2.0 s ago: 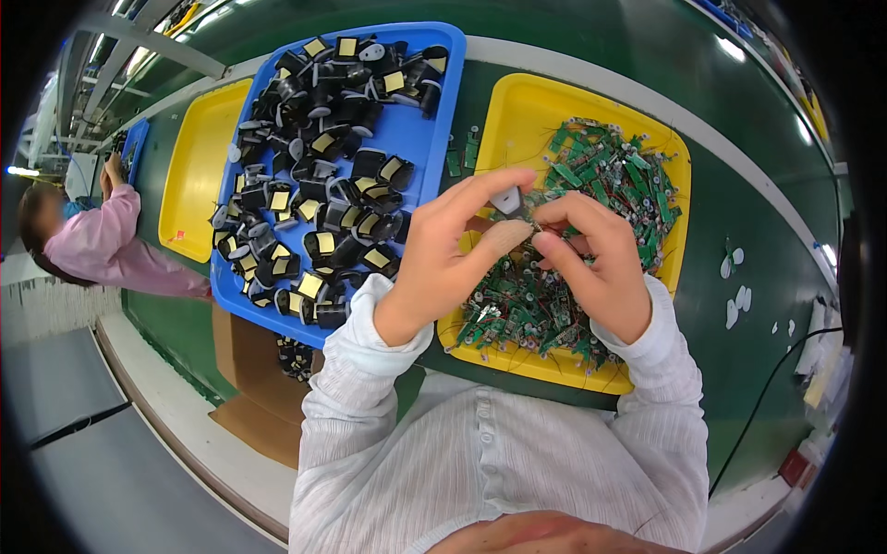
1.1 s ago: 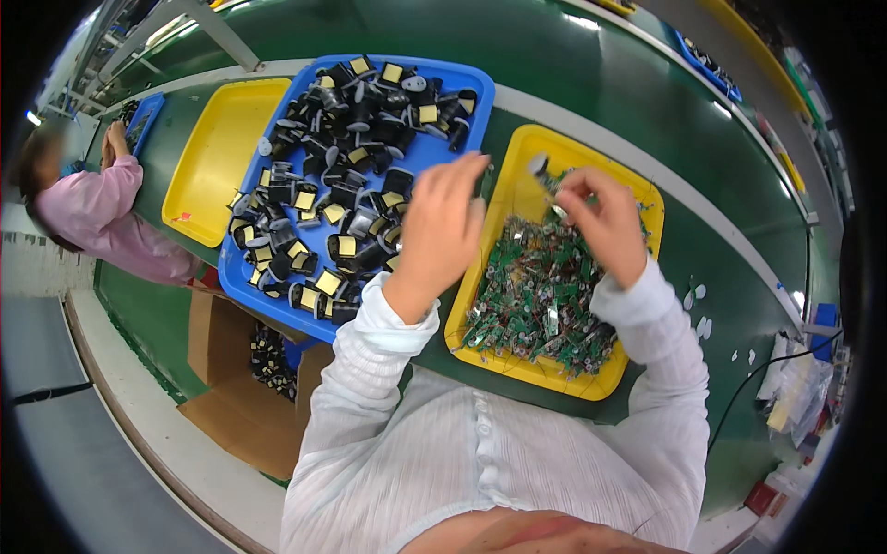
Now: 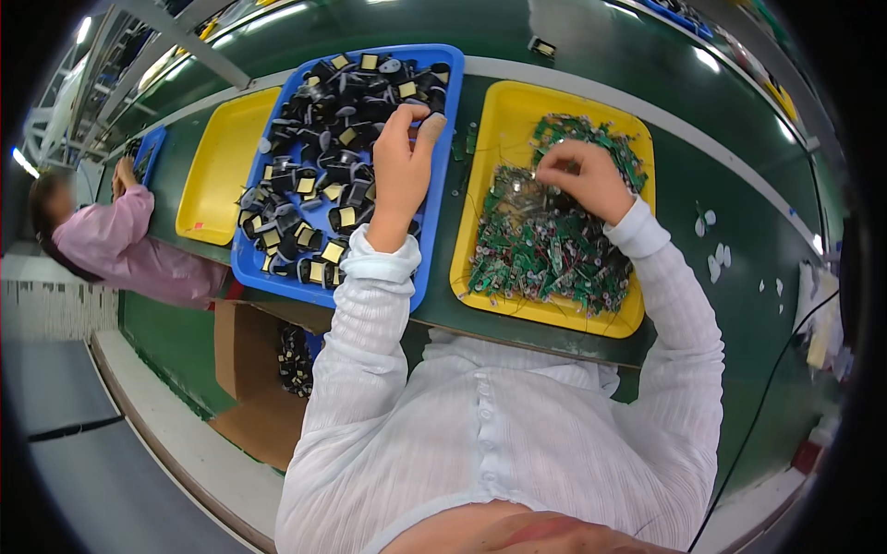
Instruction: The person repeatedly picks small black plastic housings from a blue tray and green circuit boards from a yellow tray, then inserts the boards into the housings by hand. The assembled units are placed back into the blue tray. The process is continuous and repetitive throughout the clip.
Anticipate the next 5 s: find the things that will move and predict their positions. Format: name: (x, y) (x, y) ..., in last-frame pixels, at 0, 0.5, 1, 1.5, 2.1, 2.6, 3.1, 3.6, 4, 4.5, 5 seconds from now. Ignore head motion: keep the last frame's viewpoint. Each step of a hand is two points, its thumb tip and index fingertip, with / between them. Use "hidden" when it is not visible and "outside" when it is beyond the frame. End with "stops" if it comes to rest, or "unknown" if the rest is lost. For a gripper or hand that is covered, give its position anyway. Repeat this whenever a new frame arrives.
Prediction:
black plastic housing with grey cap: (416, 129) (484, 132) (512, 140) (520, 140) (522, 144) (523, 150) (528, 149) (521, 152) (515, 170) (513, 173) (520, 163)
small green circuit board with wires: hidden (554, 147) (533, 170) (526, 185) (528, 191) (518, 200) (522, 194) (525, 194) (531, 188) (524, 193) (524, 195)
left hand: (441, 121)/(430, 119) (474, 140)/(479, 138) (504, 177)/(502, 153) (510, 192)/(509, 164) (516, 198)/(511, 170) (507, 194)/(508, 174) (515, 198)/(511, 172) (511, 202)/(500, 160) (500, 175)/(509, 167) (500, 185)/(508, 168) (516, 190)/(520, 155)
right hand: (543, 176)/(545, 174) (563, 161)/(566, 144) (541, 178)/(545, 167) (535, 196)/(544, 182) (532, 204)/(540, 191) (523, 209)/(527, 197) (527, 204)/(530, 193) (530, 204)/(529, 190) (537, 192)/(529, 181) (528, 196)/(524, 196) (528, 203)/(531, 203)

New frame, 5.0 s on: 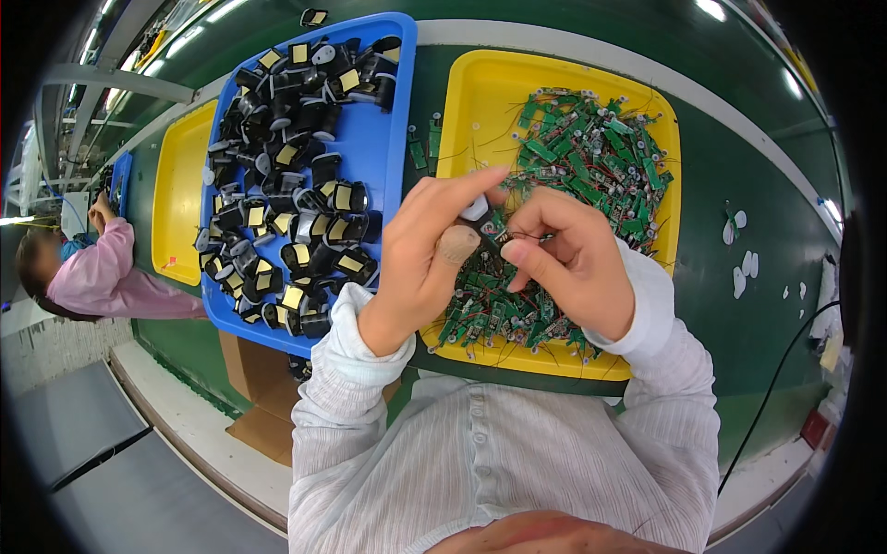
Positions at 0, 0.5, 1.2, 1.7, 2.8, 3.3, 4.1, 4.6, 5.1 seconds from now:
black plastic housing with grey cap: (482, 222) (486, 208) (554, 17) outside stops
black plastic housing with grey cap: hidden hidden hidden hidden (489, 187) (495, 185) (496, 186) (502, 192) (507, 200)
small green circuit board with wires: hidden hidden hidden hidden (516, 219) (512, 219) (514, 228) (510, 233) (509, 236)
left hand: (487, 235)/(493, 175) (494, 234)/(498, 164) (337, 154)/(324, 152) (330, 176)/(309, 172) (487, 238)/(482, 184) (494, 238)/(487, 183) (484, 235)/(482, 195) (490, 237)/(487, 203) (490, 232)/(491, 207)
right hand: (505, 250)/(511, 246) (513, 244)/(525, 234) (590, 35)/(585, 25) (548, 89)/(551, 76) (513, 240)/(519, 220) (508, 242)/(517, 218) (510, 250)/(518, 220) (508, 254)/(513, 222) (510, 255)/(506, 220)

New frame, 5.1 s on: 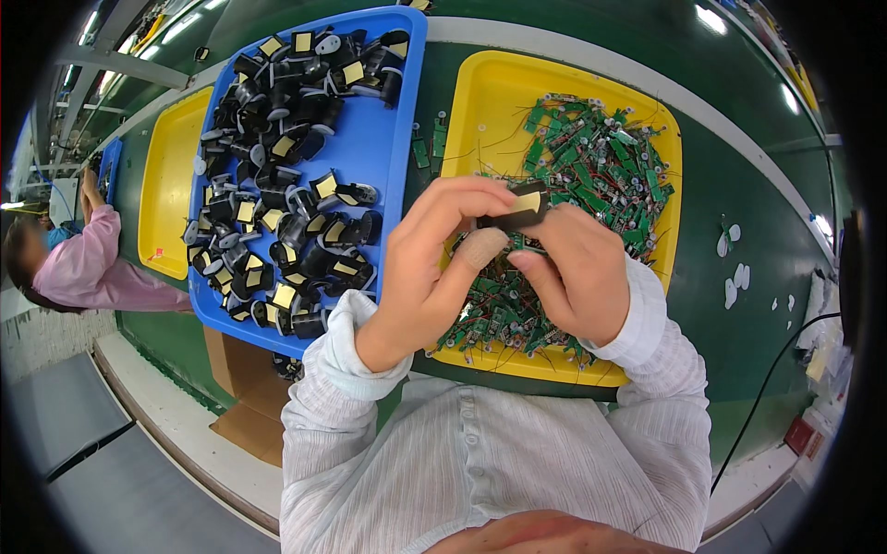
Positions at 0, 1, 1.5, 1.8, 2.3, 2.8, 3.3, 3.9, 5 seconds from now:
black plastic housing with grey cap: (517, 206) (497, 197) (490, 193) (494, 198) (485, 229) (482, 217) (480, 218) (482, 225) (495, 237)
small green circuit board with wires: (516, 242) (503, 226) (512, 219) (508, 222) (519, 226) (525, 224) (517, 220) (525, 256) (516, 234)
left hand: (498, 237)/(500, 212) (487, 237)/(480, 193) (467, 221)/(463, 192) (477, 230)/(466, 187) (464, 213)/(481, 184) (464, 213)/(471, 176) (458, 209)/(471, 176) (466, 223)/(478, 180) (481, 229)/(487, 188)
right hand: (514, 261)/(514, 225) (515, 235)/(506, 217) (525, 226)/(512, 210) (523, 228)/(511, 205) (527, 237)/(519, 221) (511, 252)/(526, 204) (534, 228)/(518, 223) (526, 239)/(498, 280) (530, 242)/(513, 212)

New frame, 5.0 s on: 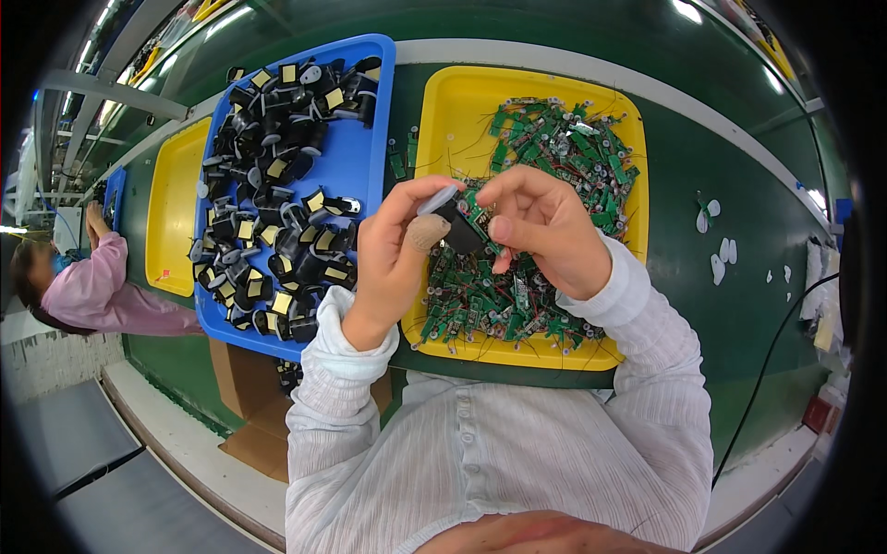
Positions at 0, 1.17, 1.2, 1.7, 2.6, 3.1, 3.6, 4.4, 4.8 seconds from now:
black plastic housing with grey cap: (455, 223) (458, 221) (460, 210) (537, 5) (462, 3) stops
small green circuit board with wires: (477, 220) (518, 226) (526, 215) hidden hidden hidden hidden hidden hidden
black plastic housing with grey cap: hidden hidden hidden hidden (347, 163) (409, 164) (391, 193) (472, 198) (472, 194)
left hand: (444, 218)/(449, 184) (479, 226)/(464, 156) (470, 218)/(447, 144) (312, 188)/(281, 178) (328, 159)/(339, 151) (399, 180)/(397, 167) (376, 181)/(381, 170) (462, 223)/(464, 197) (467, 228)/(462, 200)
right hand: (488, 224)/(474, 202) (523, 225)/(527, 218) (535, 220)/(540, 212) (555, 23)/(559, 17) (531, 194)/(523, 172) (462, 198)/(458, 189) (448, 232)/(435, 218) (491, 235)/(490, 222) (492, 221)/(489, 208)

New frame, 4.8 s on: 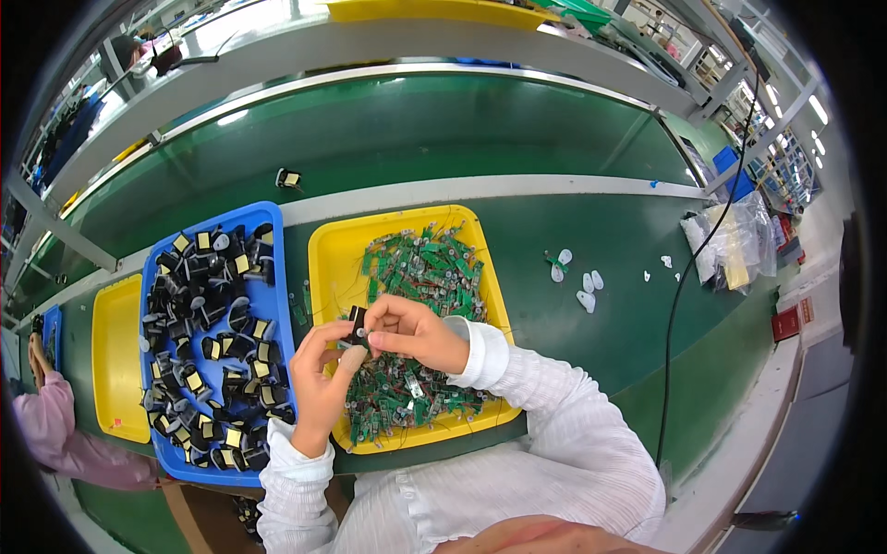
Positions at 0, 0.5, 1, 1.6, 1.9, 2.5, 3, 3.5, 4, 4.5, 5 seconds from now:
black plastic housing with grey cap: (356, 325) (344, 319) (350, 319) (349, 320) (353, 323) (353, 330) (359, 332) (358, 331) (362, 336) (359, 334) (354, 345)
small green circuit board with wires: (370, 339) (372, 320) (376, 335) (372, 340) (371, 341) (365, 350) (364, 350) (367, 347) (366, 356) (373, 350) (372, 346)
left hand: (359, 351)/(350, 332) (356, 347)/(342, 325) (364, 352)/(348, 324) (364, 352)/(348, 328) (364, 354)/(348, 332) (350, 354)/(343, 336) (349, 356)/(348, 332) (353, 361)/(351, 331) (354, 368)/(351, 345) (362, 363)/(346, 329) (334, 342)/(350, 314)
right hand: (373, 341)/(369, 333) (379, 332)/(372, 311) (382, 338)/(382, 334) (381, 341)/(384, 334) (381, 346)/(381, 339) (372, 356)/(374, 343) (373, 358)/(372, 344) (374, 355)/(374, 342) (377, 360)/(373, 349) (377, 356)/(373, 341) (380, 346)/(375, 336)

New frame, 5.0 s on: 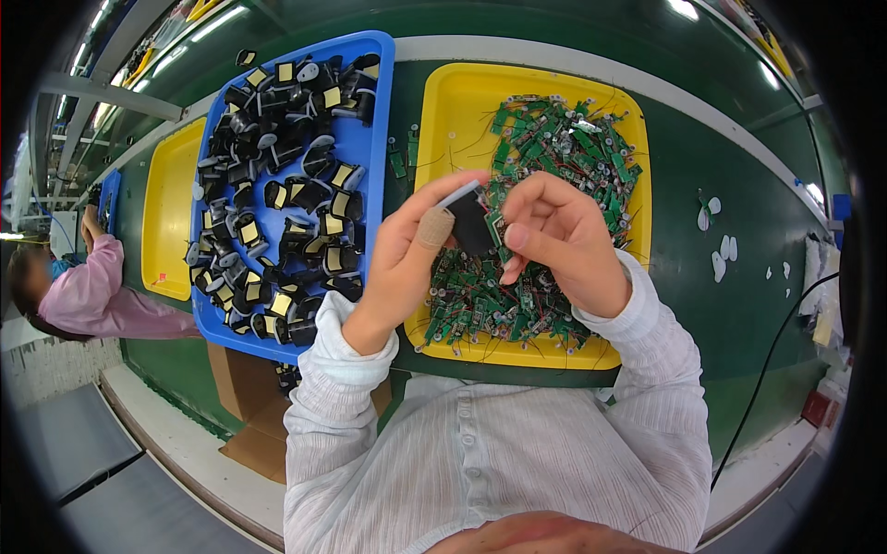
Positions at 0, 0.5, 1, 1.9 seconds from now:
left hand: (445, 211)/(473, 178) (451, 215)/(478, 184) (461, 226)/(471, 184) (478, 236)/(474, 167)

